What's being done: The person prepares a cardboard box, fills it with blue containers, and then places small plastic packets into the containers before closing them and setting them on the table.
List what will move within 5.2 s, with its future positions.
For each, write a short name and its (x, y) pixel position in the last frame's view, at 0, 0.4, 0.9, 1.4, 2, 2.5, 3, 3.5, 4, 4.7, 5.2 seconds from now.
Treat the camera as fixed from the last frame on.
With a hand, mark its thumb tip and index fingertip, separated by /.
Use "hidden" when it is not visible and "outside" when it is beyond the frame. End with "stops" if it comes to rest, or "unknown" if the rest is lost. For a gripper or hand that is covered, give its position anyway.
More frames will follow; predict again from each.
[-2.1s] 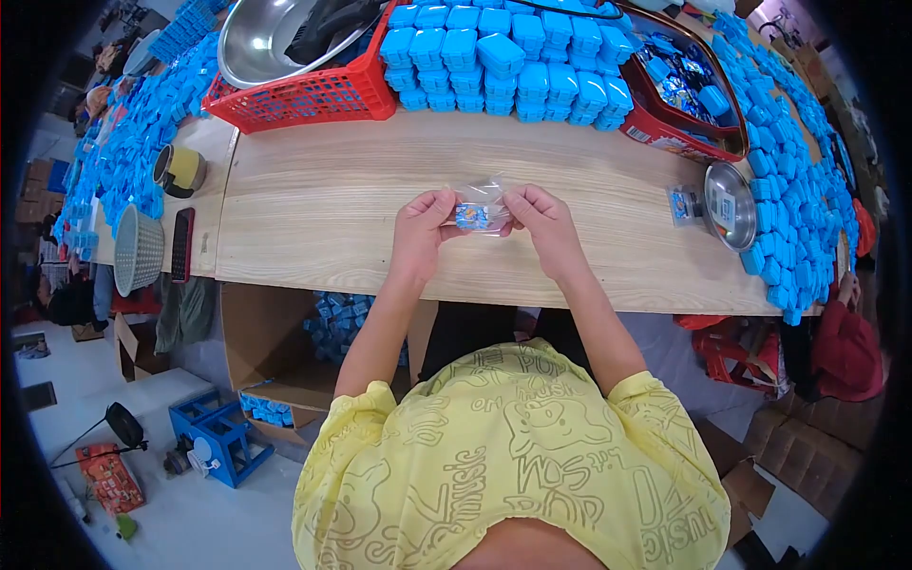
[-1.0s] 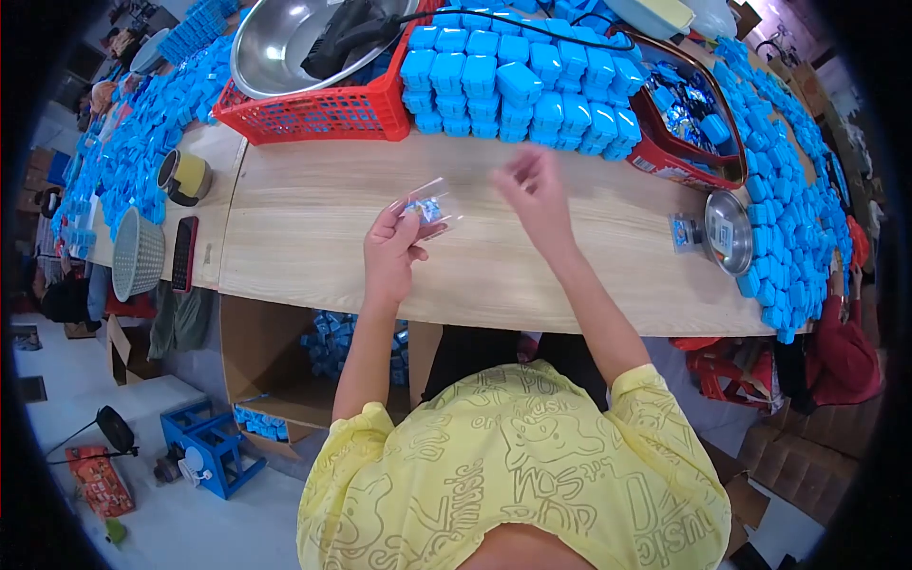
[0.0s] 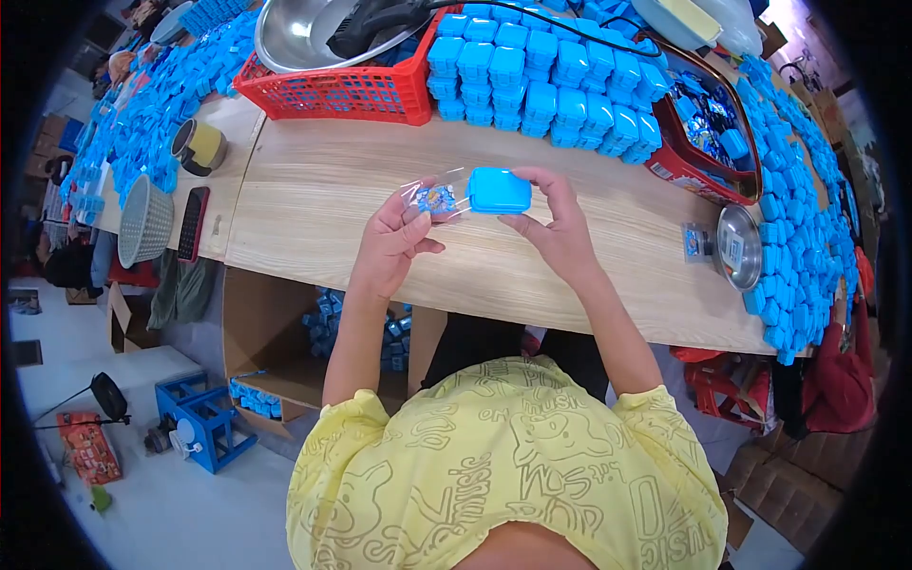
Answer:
blue plastic container: (499, 191) (500, 205) (498, 210) (491, 223) (478, 304) (483, 333) (518, 366) (512, 413) (465, 436) (505, 346) (537, 240)
clear printed plastic sleeve: (436, 197) (439, 213) (440, 220) (437, 242) (385, 444) (400, 495) (466, 553) outside (429, 568) (484, 414) (542, 257)
left hand: (429, 215)/(431, 180) (431, 222)/(433, 187) (430, 223)/(434, 191) (432, 228)/(433, 195) (402, 292)/(405, 253) (396, 312)/(403, 267) (417, 331)/(415, 278) (419, 348)/(417, 294) (417, 339)/(411, 305) (467, 300)/(458, 233) (517, 211)/(497, 188)
right hand: (505, 220)/(517, 174) (511, 230)/(515, 189) (507, 234)/(512, 193) (501, 242)/(507, 205) (493, 298)/(508, 257) (484, 312)/(515, 261) (506, 322)/(532, 286) (502, 341)/(522, 310) (479, 344)/(467, 327) (508, 306)/(476, 287) (524, 285)/(530, 193)

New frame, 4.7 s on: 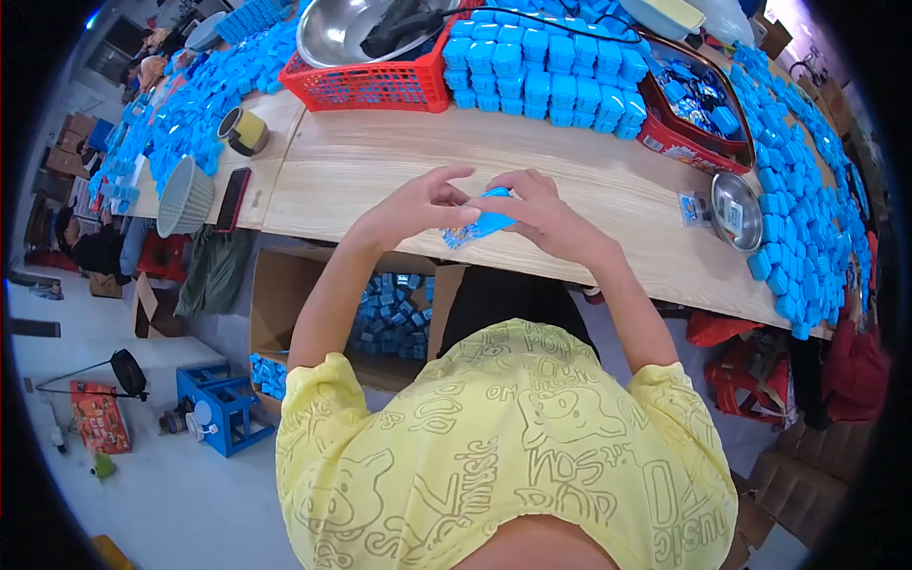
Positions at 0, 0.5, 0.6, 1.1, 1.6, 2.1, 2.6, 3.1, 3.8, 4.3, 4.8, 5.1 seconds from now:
blue plastic container: (492, 214) (515, 176) (517, 173) (525, 170) (523, 165) (289, 173) (257, 201) stops
clear printed plastic sleeve: (467, 228) (509, 184) (512, 179) (523, 172) (522, 165) (289, 173) (257, 201) stops
stack of printed plastic sleeves: (694, 208) (694, 208) (694, 208) (694, 208) (694, 208) (694, 208) (694, 208) (694, 208) (694, 208) (683, 213) (656, 228) (649, 232)
left hand: (470, 214)/(466, 174) (514, 160)/(502, 153) (517, 154)/(504, 149) (521, 148)/(502, 144) (529, 178)/(501, 136) (294, 183)/(278, 165) (262, 204)/(245, 187) (261, 186)/(244, 174) (591, 200)/(609, 184) (669, 253)/(682, 228) (626, 265)/(646, 245) (631, 227)/(640, 202)
right hand: (508, 232)/(477, 204) (522, 217)/(524, 146) (520, 218)/(529, 143) (514, 194)/(546, 132) (509, 190)/(548, 135) (542, 202)/(568, 142) (649, 191)/(677, 170) (736, 213)/(746, 208) (746, 209)/(752, 214) (746, 215)/(750, 218) (710, 209)/(713, 193) (667, 231)/(674, 213)

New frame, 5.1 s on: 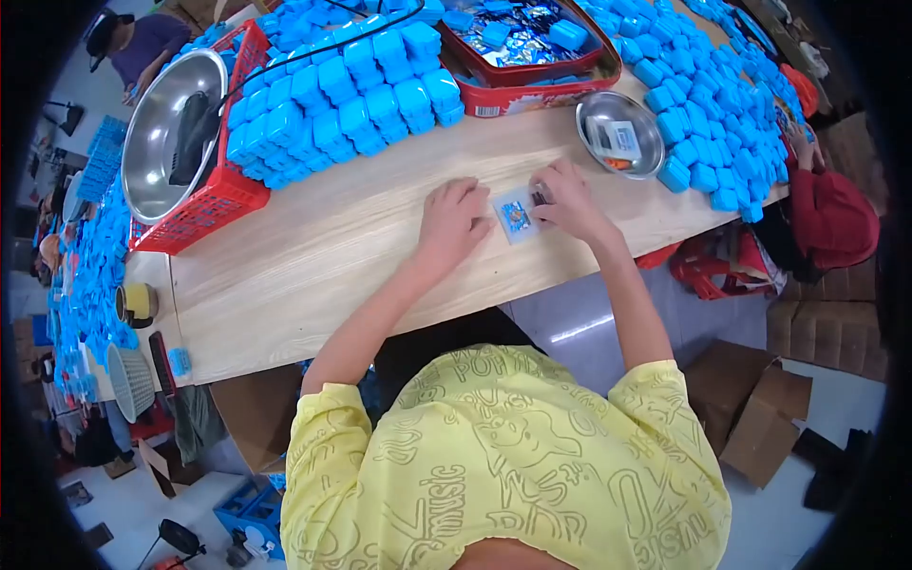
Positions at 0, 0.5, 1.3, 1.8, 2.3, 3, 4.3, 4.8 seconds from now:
blue plastic container: (282, 123) (282, 123) (282, 123) (282, 123) (282, 124) (338, 252) (342, 276) (342, 276)
blue plastic container: (258, 134) (258, 134) (258, 134) (258, 134) (260, 129) (316, 247) stops
blue plastic container: (238, 144) (238, 144) (238, 144) (238, 144) (244, 138) (294, 244) stops
clear printed plastic sleeve: hidden hidden hidden hidden hidden (462, 201) (350, 243) (341, 272)
stack of printed plastic sleeves: (523, 212) (510, 222) (501, 217) (500, 217) (497, 217) (480, 231) (471, 219) (471, 219)
left hand: (492, 228)/(489, 196) (470, 210)/(460, 179) (303, 124)/(249, 120) (310, 123)/(258, 119) (303, 129)/(257, 117) (352, 264)/(312, 237) (344, 245)/(345, 244) (319, 268)/(331, 268)
right hand: (540, 207)/(538, 183) (514, 217)/(517, 201) (508, 215)/(515, 200) (510, 212)/(516, 198) (509, 213)/(514, 198) (477, 199)/(486, 196) (369, 228)/(369, 230) (353, 257)/(355, 260)

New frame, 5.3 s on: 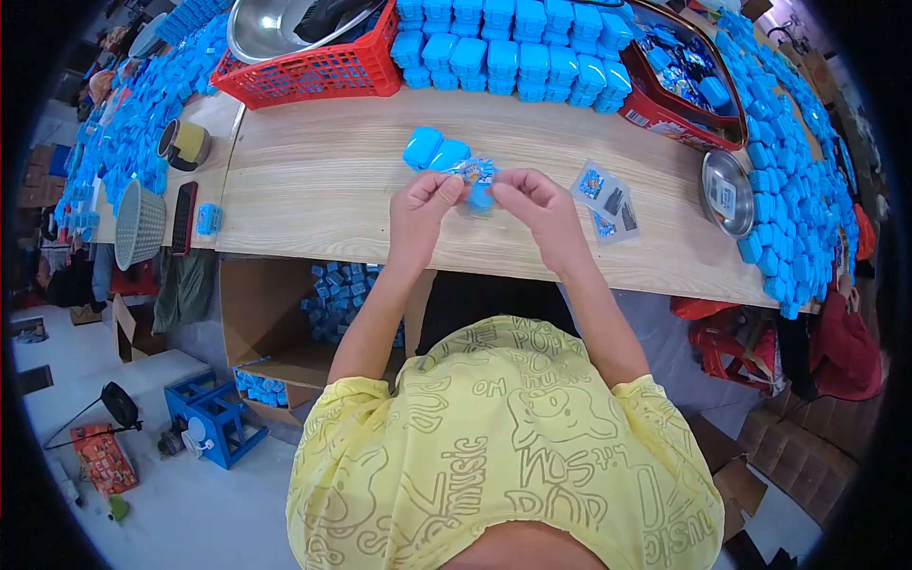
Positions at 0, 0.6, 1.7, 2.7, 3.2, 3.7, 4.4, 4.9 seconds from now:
blue plastic container: (482, 191) (482, 191) (482, 191) (500, 200) (505, 196) (506, 200) (513, 210) (507, 223)
clear printed plastic sleeve: (475, 181) (472, 188) (431, 210) (448, 209) (451, 207) (464, 205) (492, 209) (492, 247)
left hand: (456, 180)/(462, 186) (444, 181)/(453, 189) (422, 217)/(427, 201) (434, 221)/(439, 196) (438, 220)/(440, 192) (446, 216)/(449, 190) (453, 218)/(443, 194) (496, 233)/(487, 198)
right hand: (502, 188)/(499, 188) (500, 193)/(499, 188) (498, 197)/(497, 162) (507, 222)/(513, 181) (510, 220)/(519, 179) (513, 221)/(520, 182) (511, 231)/(501, 196) (513, 257)/(502, 195)

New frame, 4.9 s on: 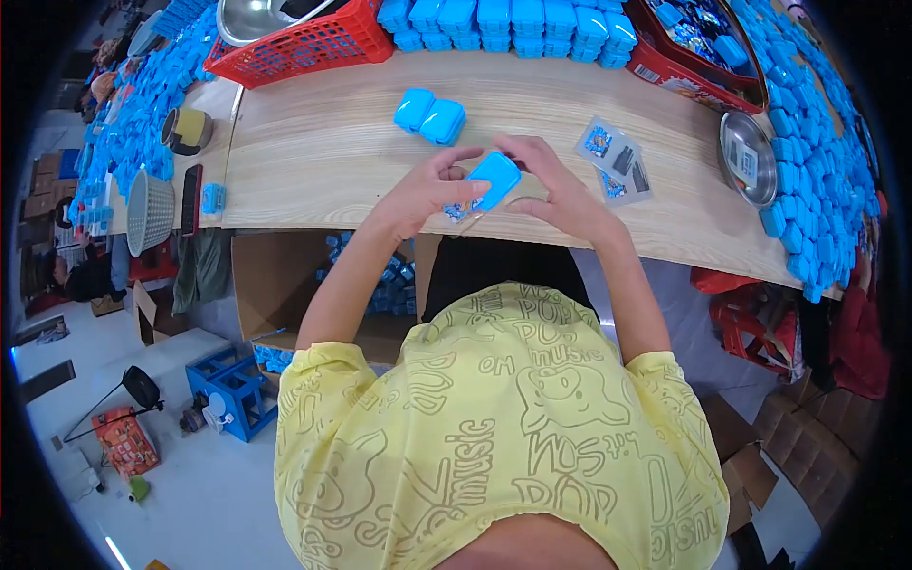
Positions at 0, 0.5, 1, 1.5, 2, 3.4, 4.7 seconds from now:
blue plastic container: (493, 180) (494, 177) (502, 182) (328, 177) (225, 194) stops
clear printed plastic sleeve: (467, 204) (487, 190) (498, 188) (325, 180) (225, 195) stops
clear printed plastic sleeve: hidden hidden hidden hidden hidden (525, 179) (479, 205)
left hand: (487, 192)/(482, 157) (498, 157)/(480, 140) (504, 164)/(468, 135) (343, 186)/(314, 170) (229, 198)/(218, 196) (458, 204)/(462, 183) (469, 241)/(469, 224)
right hand: (507, 218)/(491, 151) (490, 239)/(510, 140) (496, 208)/(525, 135) (494, 211)/(519, 137) (539, 190)/(557, 137) (531, 165)/(538, 156) (494, 200)/(496, 154)

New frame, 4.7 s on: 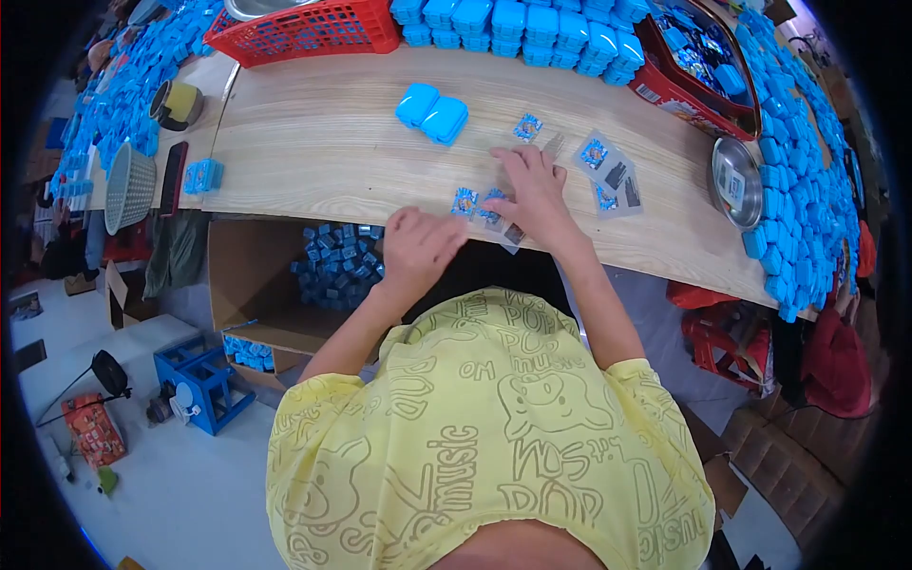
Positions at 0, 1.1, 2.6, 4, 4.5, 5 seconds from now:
blue plastic container: (445, 120) (445, 120) (445, 120) (445, 120) (446, 147) (450, 145)
clear printed plastic sleeve: (475, 207) (432, 173) (446, 191) (396, 175) (382, 167) (387, 163)
left hand: (462, 242)/(465, 225) (413, 174)/(405, 179) (410, 171)/(422, 180) (380, 175)/(385, 164) (360, 176)/(361, 154) (365, 178)/(367, 150)
right hand: (490, 203)/(497, 158) (460, 177)/(464, 169) (470, 177)/(463, 182) (449, 187)/(444, 150) (456, 165)/(452, 122) (451, 175)/(460, 124)

